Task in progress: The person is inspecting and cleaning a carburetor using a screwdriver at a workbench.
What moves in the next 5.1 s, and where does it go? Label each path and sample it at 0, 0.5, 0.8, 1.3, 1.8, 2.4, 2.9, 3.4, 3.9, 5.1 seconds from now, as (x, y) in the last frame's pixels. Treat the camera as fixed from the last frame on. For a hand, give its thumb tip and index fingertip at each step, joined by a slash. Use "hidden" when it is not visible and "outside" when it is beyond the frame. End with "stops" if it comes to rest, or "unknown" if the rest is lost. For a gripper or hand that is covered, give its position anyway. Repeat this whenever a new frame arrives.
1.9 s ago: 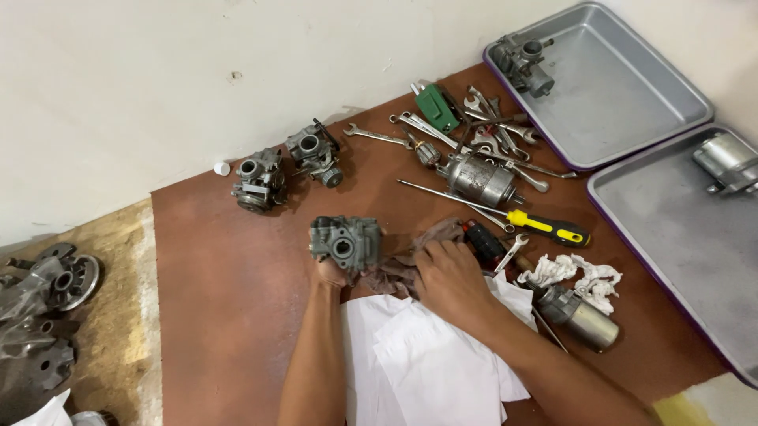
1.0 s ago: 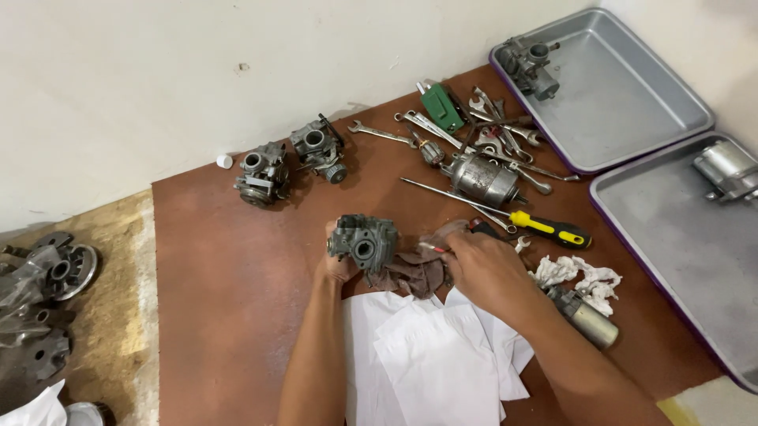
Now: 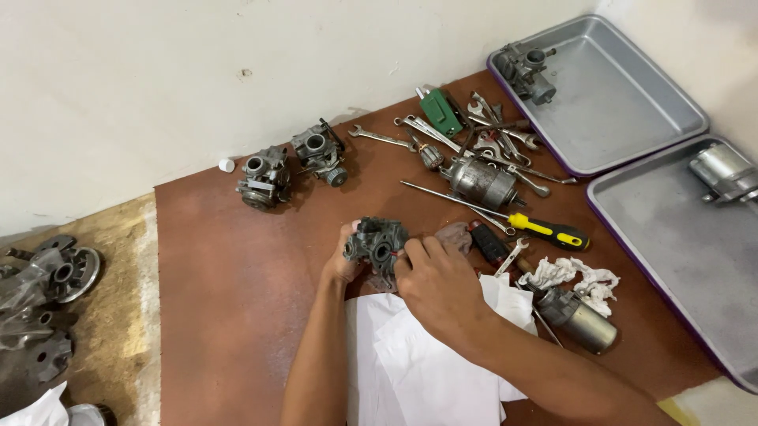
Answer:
grey metal carburetor: (375, 244) (369, 242) (366, 242) (367, 243) (381, 241) (382, 244) (383, 243) (397, 238) (395, 237) (398, 225)
small red screwdriver: (402, 256) (404, 250) (400, 252) (397, 252) (417, 250) (414, 254) (416, 252) (431, 246) (427, 247) (431, 239)
left hand: (356, 219)/(374, 240) (356, 215)/(375, 239) (359, 216)/(377, 238) (361, 212)/(379, 234) (366, 212)/(383, 233) (372, 218)/(392, 241) (372, 211)/(387, 229) (393, 210)/(399, 237) (391, 211)/(391, 225) (385, 199)/(383, 210)
right hand: (402, 255)/(407, 261) (405, 249)/(411, 265) (405, 253)/(410, 266) (399, 252)/(399, 256) (415, 252)/(416, 243) (415, 251)/(425, 264) (417, 252)/(418, 256) (432, 249)/(431, 251) (428, 248)/(425, 249) (391, 254)/(412, 209)

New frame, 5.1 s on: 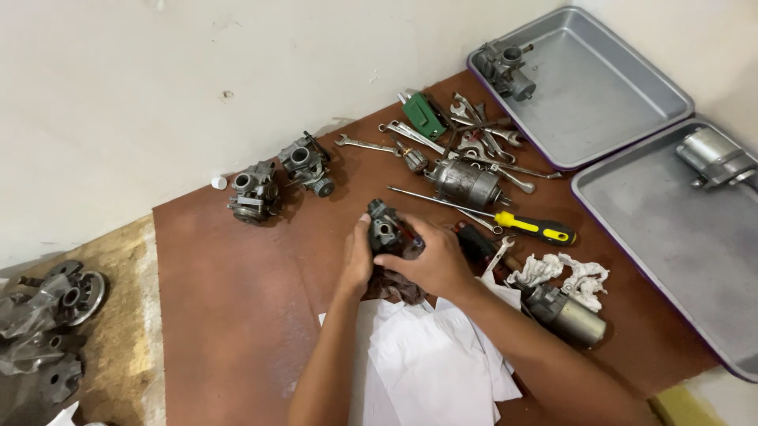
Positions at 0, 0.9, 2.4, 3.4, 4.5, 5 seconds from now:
grey metal carburetor: (385, 230) (403, 223) (396, 235) stops
small red screwdriver: (416, 243) (446, 204) (419, 202) (454, 237) (436, 244) (424, 241)
left hand: (371, 205)/(372, 215) (350, 207)/(395, 222) (363, 230)/(414, 246) (366, 228)/(405, 246) (370, 237)/(405, 241) (364, 228)/(406, 233)
right hand: (377, 260)/(396, 214) (420, 201)/(422, 206) (391, 215)/(401, 223) (459, 256)/(445, 230) (443, 261)/(440, 262) (434, 251)/(426, 248)

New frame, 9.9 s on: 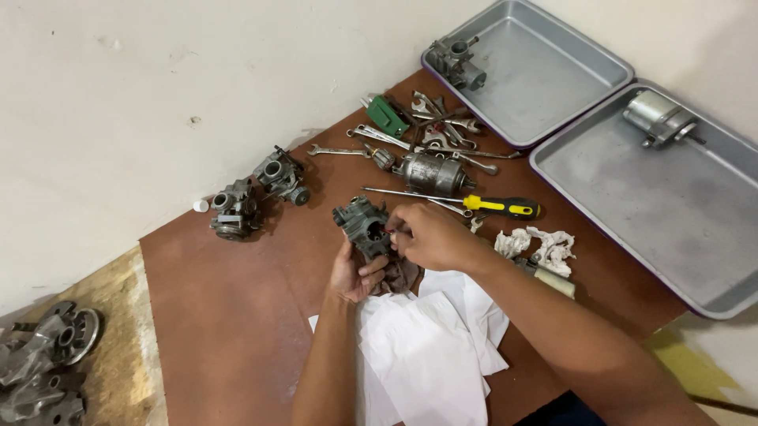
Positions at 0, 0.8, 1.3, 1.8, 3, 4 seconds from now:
grey metal carburetor: (364, 226) (364, 226) (368, 225) (361, 220) (350, 214) (352, 208)
small red screwdriver: (392, 233) (396, 229) (398, 232) (392, 232) (377, 222) (374, 208)
left hand: (342, 225)/(384, 226) (341, 226)/(383, 225) (344, 226)/(386, 226) (337, 223)/(381, 221) (333, 216)/(372, 216) (331, 212)/(371, 212)
right hand: (396, 242)/(395, 237) (399, 235)/(398, 239) (402, 235)/(407, 245) (389, 233)/(391, 231) (376, 222)/(381, 225) (371, 209)/(376, 208)

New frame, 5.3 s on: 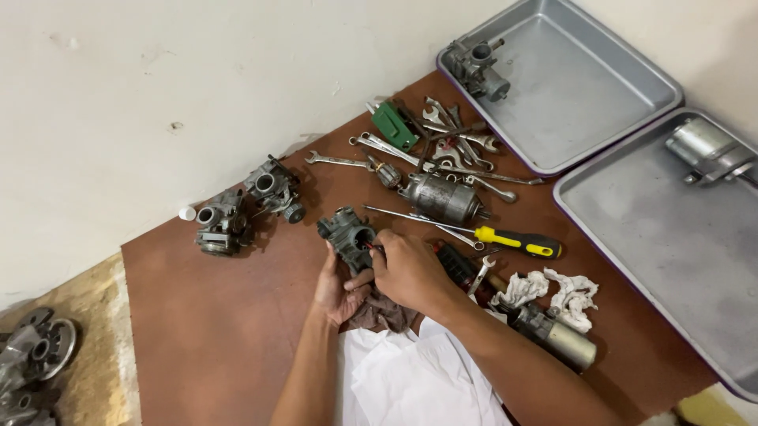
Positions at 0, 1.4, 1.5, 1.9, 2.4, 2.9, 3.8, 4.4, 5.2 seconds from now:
grey metal carburetor: (348, 237) (345, 240) (347, 241) (344, 239) (347, 240) (344, 239) (360, 240) (346, 236) (362, 247)
small red screwdriver: (375, 248) (371, 252) (372, 253) (368, 252) (371, 253) (369, 254) (389, 263) (393, 275) hidden
left hand: (324, 241)/(370, 242) (318, 241)/(367, 242) (320, 241)/(369, 242) (321, 240)/(368, 244) (326, 244)/(371, 247) (322, 248)/(367, 246) (338, 250)/(356, 236) (322, 245)/(362, 237) (348, 252)/(356, 228)
right hand: (374, 251)/(379, 253) (370, 251)/(377, 255) (369, 256)/(380, 258) (371, 260)/(375, 258) (372, 259)/(380, 260) (367, 260)/(371, 255) (391, 274)/(398, 263) (412, 293)/(401, 266) (357, 239)/(363, 221)

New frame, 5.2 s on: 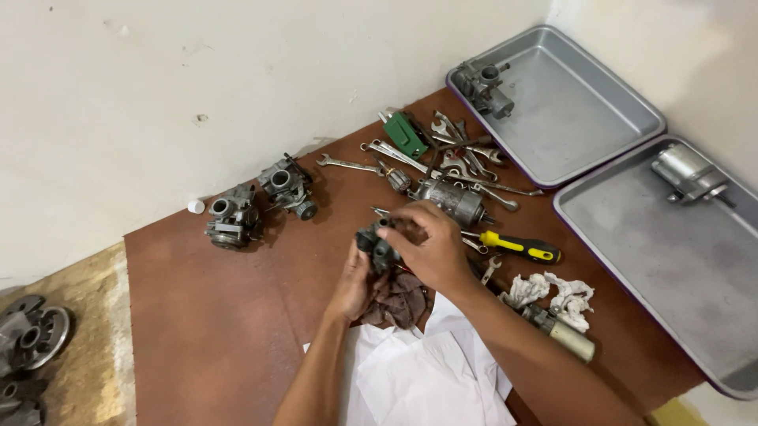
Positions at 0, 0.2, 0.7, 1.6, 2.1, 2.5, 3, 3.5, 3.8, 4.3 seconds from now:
small red screwdriver: hidden hidden hidden hidden (407, 271) (407, 271) (407, 271) (415, 276) (422, 278) (429, 264)
left hand: (363, 249)/(369, 228) (366, 253)/(377, 236) (374, 259)/(374, 239) (373, 258)/(373, 238) (363, 259)/(370, 238) (365, 266)/(370, 241) (358, 264)/(370, 245) stops
right hand: (383, 233)/(390, 216) (388, 232)/(396, 223) (395, 228)/(396, 224) (402, 230)/(393, 223) (400, 238)/(392, 229) (402, 244)/(395, 235) (408, 252)/(405, 233) (426, 283)/(423, 271) (426, 285)/(432, 278) (422, 274)/(429, 266)

